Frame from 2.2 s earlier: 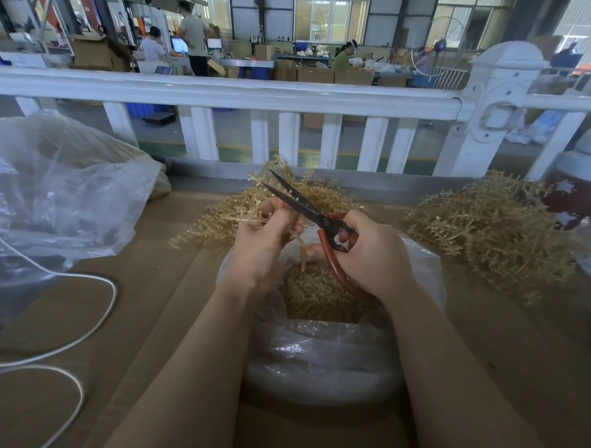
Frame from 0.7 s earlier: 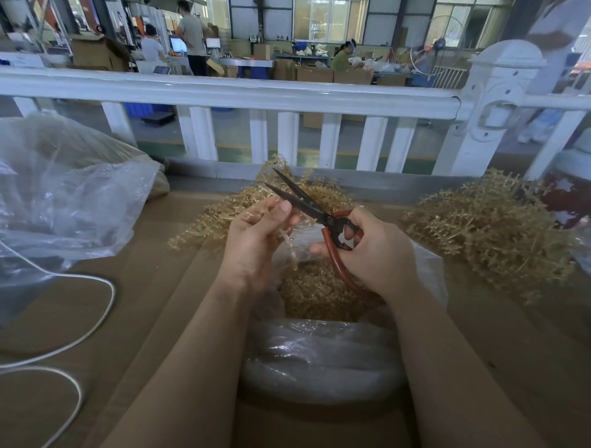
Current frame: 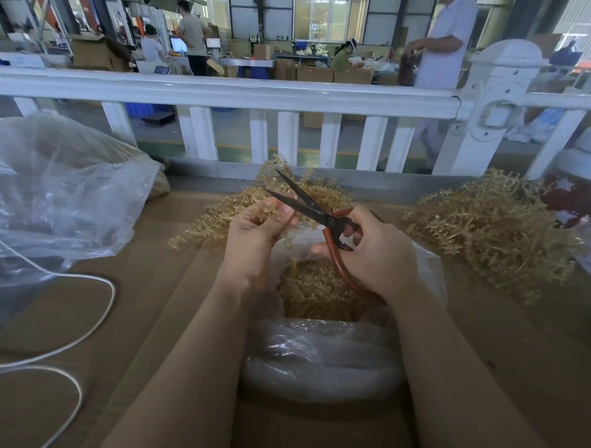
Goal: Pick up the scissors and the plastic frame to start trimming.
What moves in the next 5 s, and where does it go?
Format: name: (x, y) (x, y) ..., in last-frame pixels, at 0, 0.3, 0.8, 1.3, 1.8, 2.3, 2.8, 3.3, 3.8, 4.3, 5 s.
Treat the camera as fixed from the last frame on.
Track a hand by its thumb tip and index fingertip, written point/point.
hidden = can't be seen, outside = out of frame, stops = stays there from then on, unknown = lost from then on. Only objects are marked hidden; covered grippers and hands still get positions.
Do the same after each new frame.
red-handled scissors: (331, 222) (330, 222) (329, 223) (329, 222) (329, 222) (330, 223) (330, 222) (329, 222) (329, 220) (328, 220) (340, 208)
small golden plastic sprig frame: (278, 216) (280, 216) (281, 214) (290, 219) (284, 221) (282, 217) (288, 218) (288, 216) (292, 214) (293, 215) (300, 221)
left hand: (291, 210)/(291, 208) (298, 214)/(303, 211) (296, 214)/(297, 214) (302, 217)/(301, 216) (292, 210)/(296, 211) (292, 208)/(294, 214) (297, 210)/(300, 213) (296, 210)/(298, 211) (301, 213)/(300, 216) (296, 214)/(299, 217) (294, 212)/(294, 211)
right hand: (312, 246)/(338, 227) (314, 243)/(343, 230) (312, 245)/(343, 235) (309, 246)/(337, 232) (310, 247)/(339, 234) (312, 247)/(343, 239) (311, 246)/(343, 235) (311, 248)/(343, 240) (308, 247)/(338, 233) (311, 244)/(344, 236) (311, 230)/(329, 225)

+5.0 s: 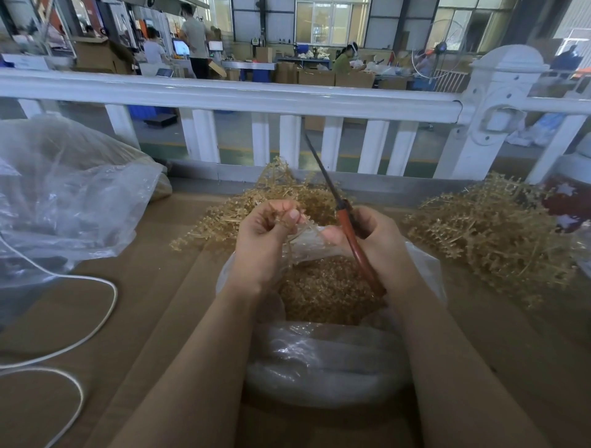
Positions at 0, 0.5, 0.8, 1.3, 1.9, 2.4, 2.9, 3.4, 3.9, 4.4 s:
red-handled scissors: (343, 211) (372, 192) (370, 191) (353, 199) (333, 219) (329, 225) stops
small golden plastic sprig frame: (303, 224) (319, 222) (316, 219) (298, 203) (273, 193) (277, 197) (278, 196) (277, 196) (279, 199) (282, 206)
left hand: (296, 214)/(297, 214) (313, 229)/(303, 207) (326, 246)/(328, 242) (307, 220)/(304, 218) (289, 208)/(285, 204) (295, 218)/(290, 212) (299, 215)/(298, 208) (295, 215)/(297, 214) (298, 213)/(301, 215) (293, 218)/(297, 218)
right hand: (314, 233)/(331, 228) (339, 221)/(352, 218) (338, 216)/(353, 214) (320, 229)/(338, 225) (309, 244)/(335, 227) (306, 251)/(332, 227) (310, 248)/(343, 236) (312, 248)/(345, 238) (313, 246)/(344, 237) (311, 249)/(339, 233)

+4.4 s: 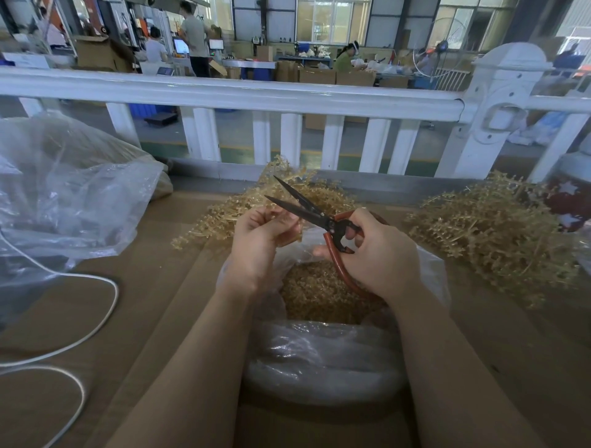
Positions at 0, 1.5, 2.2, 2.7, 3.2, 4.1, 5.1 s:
red-handled scissors: (332, 226) (353, 206) (351, 206) (333, 221) (361, 198) (356, 202) (331, 228)
small golden plastic sprig frame: (284, 205) (302, 227) (307, 215) (293, 216) (314, 227) (306, 219) (291, 223)
left hand: (295, 217)/(299, 217) (318, 248)/(319, 241) (313, 223)/(311, 224) (291, 210)/(295, 217) (325, 238)/(319, 236) (319, 231)/(289, 232) (300, 225)/(296, 221)
right hand: (313, 248)/(341, 232) (332, 222)/(354, 225) (333, 228)/(344, 221) (310, 242)/(337, 227) (335, 216)/(350, 210) (332, 215)/(347, 211) (308, 249)/(337, 231)

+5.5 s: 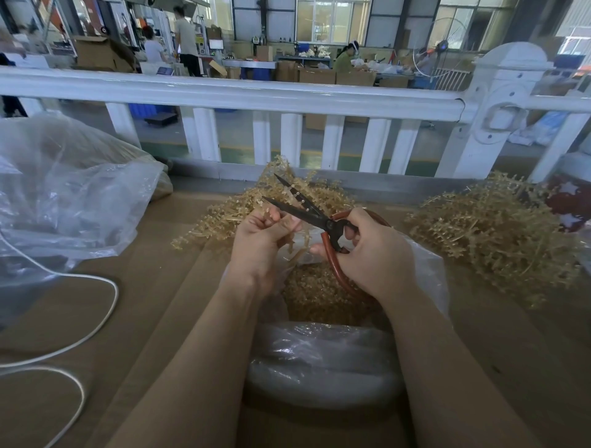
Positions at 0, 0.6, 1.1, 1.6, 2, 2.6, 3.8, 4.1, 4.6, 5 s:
red-handled scissors: (330, 226) (330, 224) (331, 224) (332, 226) (332, 227) (330, 228) (332, 224) (329, 225) (331, 226) (333, 214)
left hand: (299, 222)/(294, 208) (302, 219)/(287, 217) (301, 219)/(298, 205) (296, 212)/(299, 213) (298, 218)/(301, 218) (299, 219)/(300, 214) (294, 211)/(298, 204) (295, 214)/(299, 206) (292, 214)/(295, 207) (294, 212)/(293, 210)
right hand: (311, 244)/(341, 232) (314, 242)/(344, 236) (312, 242)/(348, 240) (313, 241)/(349, 241) (313, 247)/(343, 234) (311, 249)/(335, 233) (312, 245)/(336, 231) (309, 249)/(330, 227) (309, 249)/(332, 233) (312, 236)/(334, 233)

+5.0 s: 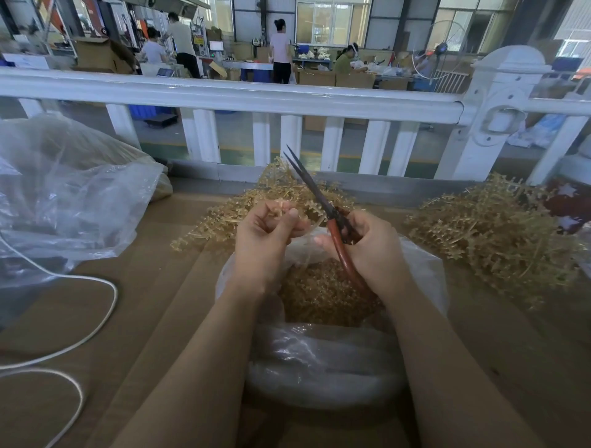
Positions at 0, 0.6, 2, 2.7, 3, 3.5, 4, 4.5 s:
red-handled scissors: (333, 216) (339, 208) (328, 227) (329, 226) (332, 224) stops
small golden plastic sprig frame: (297, 217) (312, 231) (292, 201) (290, 201) (292, 205) stops
left hand: (294, 214)/(293, 212) (299, 206)/(314, 219) (291, 213)/(292, 201) (291, 214)/(291, 214) (289, 212)/(297, 214) (288, 216)/(299, 221) (294, 214)/(299, 225) (292, 212)/(300, 210)
right hand: (313, 238)/(334, 235) (318, 231)/(332, 225) (306, 251)/(336, 230) (310, 246)/(346, 240) (311, 246)/(345, 233) (310, 247)/(339, 230) (312, 245)/(345, 236) (310, 242)/(335, 240)

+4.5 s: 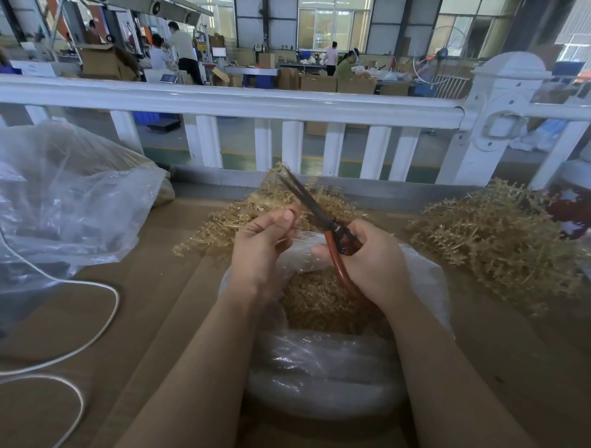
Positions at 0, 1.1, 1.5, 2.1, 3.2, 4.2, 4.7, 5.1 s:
small golden plastic sprig frame: (294, 212) (302, 220) (299, 221) (300, 224) (304, 230) (304, 227) (319, 234) (310, 228)
left hand: (293, 218)/(301, 216) (301, 218)/(302, 228) (295, 221)/(301, 232) (296, 218)/(300, 229) (302, 224)/(308, 221) (300, 221)/(299, 222) (317, 232)/(315, 230) (300, 217)/(305, 218)
right hand: (311, 248)/(335, 246) (310, 254)/(340, 230) (311, 254)/(341, 234) (316, 247)/(345, 236) (316, 247)/(344, 233) (324, 238)/(349, 245) (320, 238)/(329, 229) (327, 240)/(343, 241)

